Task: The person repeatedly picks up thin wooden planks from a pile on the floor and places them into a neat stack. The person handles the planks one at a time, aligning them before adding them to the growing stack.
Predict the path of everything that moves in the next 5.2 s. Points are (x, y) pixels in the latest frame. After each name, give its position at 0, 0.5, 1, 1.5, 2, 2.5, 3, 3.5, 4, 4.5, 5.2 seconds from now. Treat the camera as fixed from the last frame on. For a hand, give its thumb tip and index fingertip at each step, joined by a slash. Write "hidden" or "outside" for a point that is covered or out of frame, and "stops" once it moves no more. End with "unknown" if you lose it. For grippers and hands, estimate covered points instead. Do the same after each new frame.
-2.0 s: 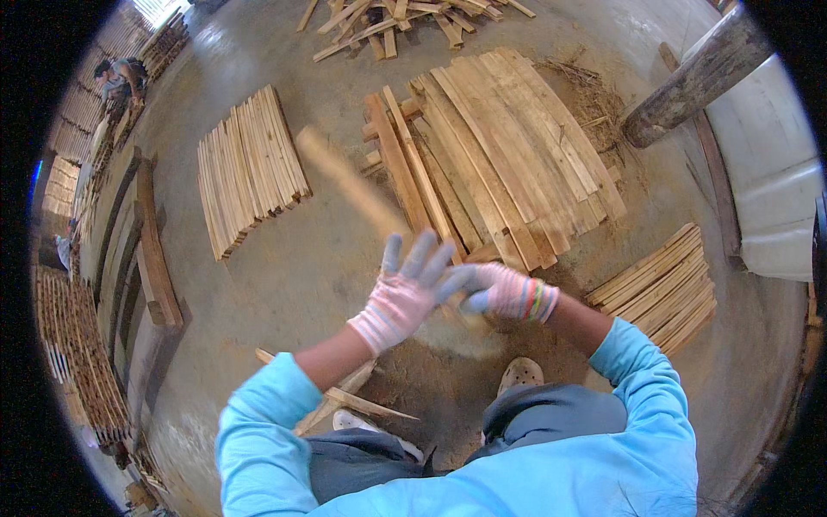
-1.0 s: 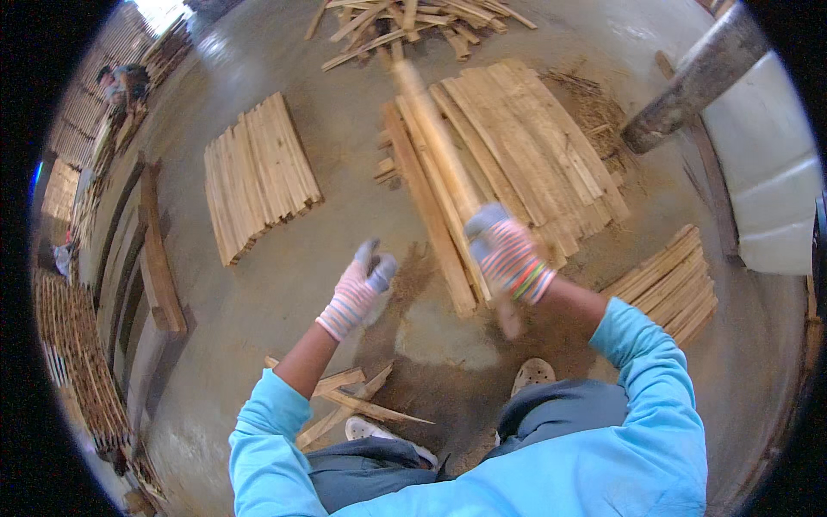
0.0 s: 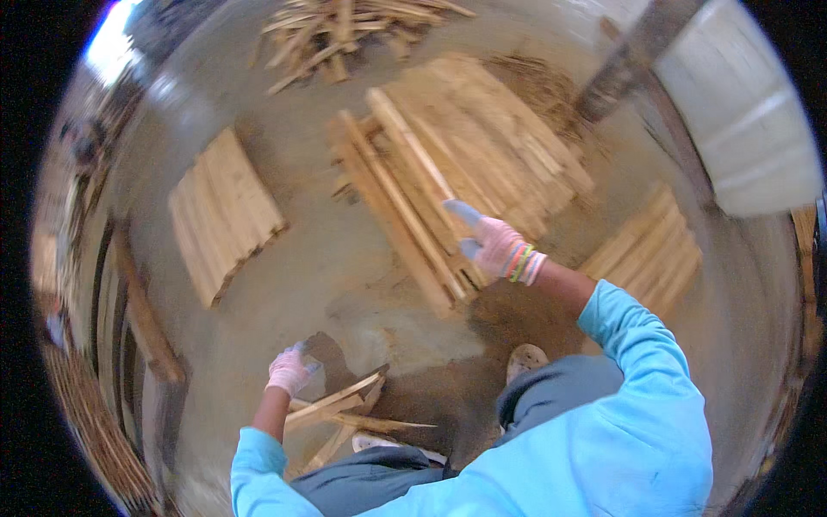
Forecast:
thin wooden plank: (429, 174) (628, 202) (622, 210) (622, 210) (622, 210) (622, 210) (622, 210) (622, 210) (622, 210) (622, 210) hidden
thin wooden plank: hidden (442, 181) (442, 181) (440, 171) (442, 169) (412, 199) hidden hidden hidden hidden hidden
thin wooden plank: hidden hidden hidden hidden (446, 147) (446, 147) (448, 154) (416, 201) hidden hidden hidden
thin wooden plank: hidden hidden hidden hidden hidden hidden (465, 156) (451, 163) (461, 171) (444, 168) (420, 191)
left hand: (315, 367)/(302, 346) (385, 306)/(376, 281) (406, 235)/(393, 237) (431, 233)/(389, 219) (438, 222)/(399, 215) (448, 222)/(407, 215) (448, 223)/(401, 216) (442, 217)/(398, 210) (441, 218)/(399, 209) (441, 219)/(397, 213) (455, 227)/(401, 205)
right hand: (465, 246)/(449, 213) (591, 226)/(607, 218) (515, 226)/(522, 202) (501, 241)/(485, 226) (487, 223)/(479, 220) (466, 249)/(466, 231) (492, 202)/(486, 191) (487, 238)/(489, 222) (514, 237)/(500, 216) (498, 247)/(484, 225) (522, 222)/(510, 199)

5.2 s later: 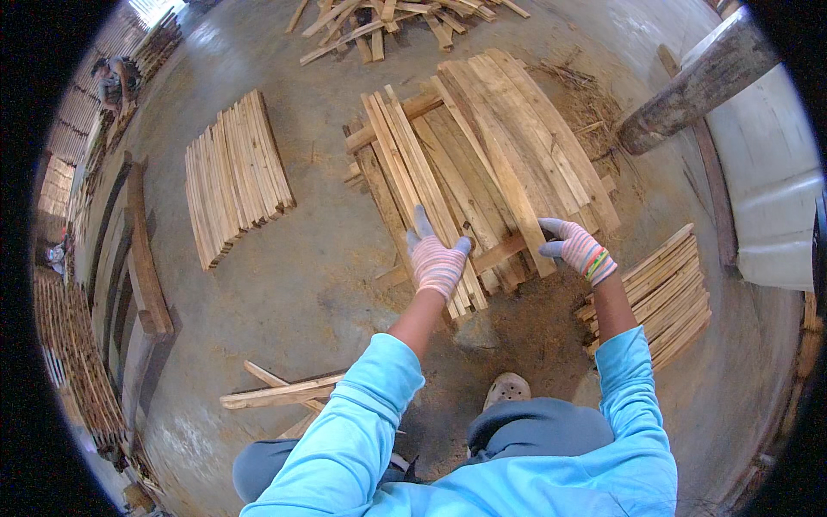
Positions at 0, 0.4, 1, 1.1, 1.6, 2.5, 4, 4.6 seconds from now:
thin wooden plank: (501, 174) (495, 175) (467, 203) (471, 204) (438, 194) hidden hidden hidden
thin wooden plank: hidden hidden (492, 167) (492, 167) (492, 167) (282, 283) (281, 384) (281, 384)
thin wooden plank: hidden hidden hidden hidden (513, 160) (509, 157) (293, 349) (294, 363)
thin wooden plank: hidden hidden hidden hidden hidden hidden (500, 155) (482, 177)
left hand: (466, 242)/(413, 207) (469, 241)/(414, 207) (477, 235)/(458, 209) (485, 249)/(468, 222) (461, 252)/(418, 216) (285, 283)/(276, 266) (300, 357)/(295, 334) (308, 365)/(298, 338)
right hand: (537, 252)/(530, 223) (530, 263)/(521, 236) (511, 349)/(492, 322) (509, 362)/(490, 340) (520, 137)/(531, 104) (543, 224)/(555, 199) (536, 246)/(538, 223) (496, 198)/(502, 173)

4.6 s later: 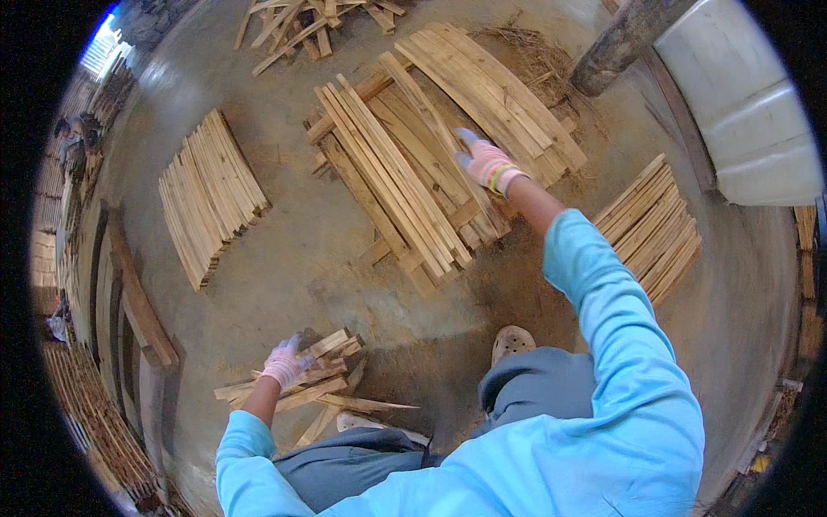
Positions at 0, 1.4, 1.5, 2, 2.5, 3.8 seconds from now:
thin wooden plank: (442, 140) (403, 161) hidden hidden hidden hidden
thin wooden plank: hidden (470, 107) (474, 106) (454, 115) (407, 155) hidden
thin wooden plank: hidden hidden hidden (468, 98) (465, 100) (621, 176)
left hand: (311, 360)/(297, 336) (428, 182)/(390, 153) (428, 181)/(392, 153) (435, 172)/(394, 155) stops
right hand: (459, 156)/(460, 132) (580, 165)/(592, 149) (536, 193)/(543, 157) (512, 196)/(501, 181) (531, 186)/(526, 155) (586, 210)/(600, 201)

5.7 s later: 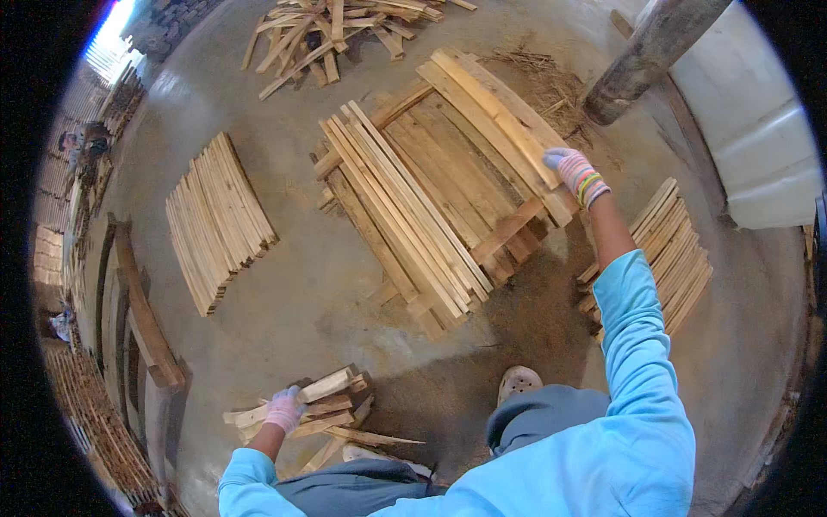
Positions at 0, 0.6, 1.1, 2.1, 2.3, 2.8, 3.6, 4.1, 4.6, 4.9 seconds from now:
thin wooden plank: (501, 116) (424, 185) (425, 190) hidden hidden hidden hidden hidden hidden hidden
thin wooden plank: hidden (497, 139) (486, 123) (486, 137) (487, 138) (325, 304) (298, 395) (285, 407) hidden hidden
curved wooden plank: hidden hidden hidden (507, 130) (507, 130) (507, 130) (496, 146) (476, 155) (469, 161) (607, 176)
left hand: (303, 401)/(294, 382) (364, 356)/(357, 333) (462, 216)/(409, 185) unknown
right hand: (540, 164)/(541, 157) (470, 254)/(474, 241) (521, 180)/(531, 159) (500, 169)/(512, 149) (535, 220)/(551, 189) (497, 247)/(491, 214) (540, 196)/(526, 203) (521, 209)/(507, 218) (473, 177)/(473, 168) (591, 199)/(595, 183)

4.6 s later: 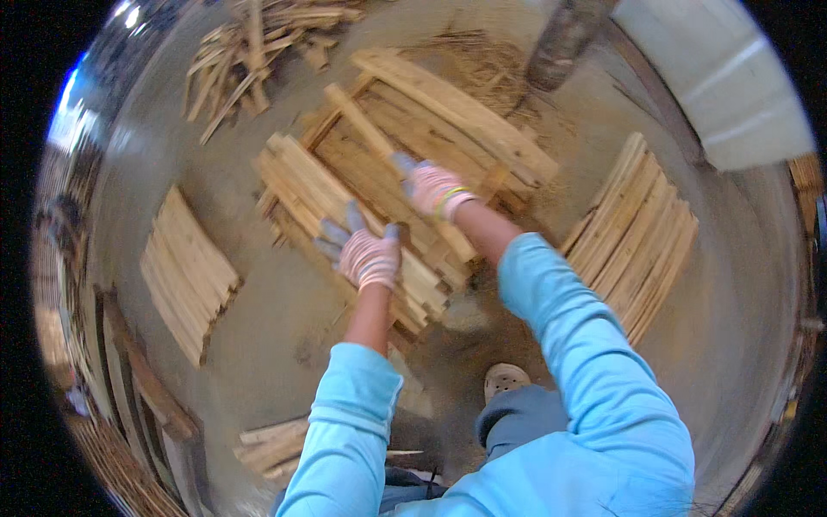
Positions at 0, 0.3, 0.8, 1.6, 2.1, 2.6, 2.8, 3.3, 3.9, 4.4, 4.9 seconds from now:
curved wooden plank: (403, 165) (557, 149) (589, 199) (589, 199) hidden hidden hidden hidden hidden hidden hidden
thin wooden plank: hidden (453, 116) (453, 116) (367, 202) (363, 200) hidden hidden hidden hidden hidden hidden
curved wooden plank: hidden (456, 110) (456, 110) (456, 110) (437, 127) (430, 130) (433, 128) (579, 140) (586, 190) stops
curved wooden plank: hidden hidden (465, 103) (465, 103) (465, 103) (465, 103) (465, 103) (465, 103) (465, 103) (448, 125) (366, 187)
right hand: (410, 182)/(410, 171) (543, 177)/(545, 159) (554, 162)/(561, 145) (408, 231)/(407, 218) (463, 148)/(454, 138) (447, 165)/(453, 133) (440, 163)/(434, 128) (572, 172)/(584, 151) (572, 163)/(588, 149) (477, 153)/(461, 138) (393, 211)/(389, 193)

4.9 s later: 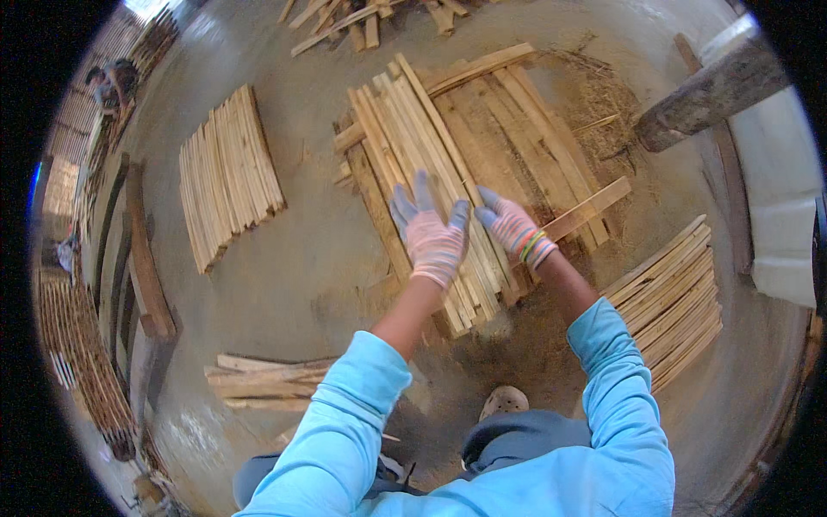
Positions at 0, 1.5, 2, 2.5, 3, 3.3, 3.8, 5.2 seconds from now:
bundle of thin wooden planks: (426, 196) (449, 143) (418, 181) (455, 180) (456, 185) (448, 188) (455, 185) (400, 184)
left hand: (462, 206)/(415, 175) (422, 166)/(438, 124) (420, 177)/(420, 161) (451, 199)/(412, 180) (458, 209)/(428, 187) (435, 211)/(423, 197) (447, 206)/(416, 189) (418, 190)/(386, 186)
right hand: (478, 202)/(479, 183) (495, 183)/(476, 124) (451, 188)/(458, 150) (491, 186)/(488, 169) (467, 223)/(487, 165) (467, 217)/(484, 165) (477, 212)/(492, 165) (428, 265)/(439, 189)

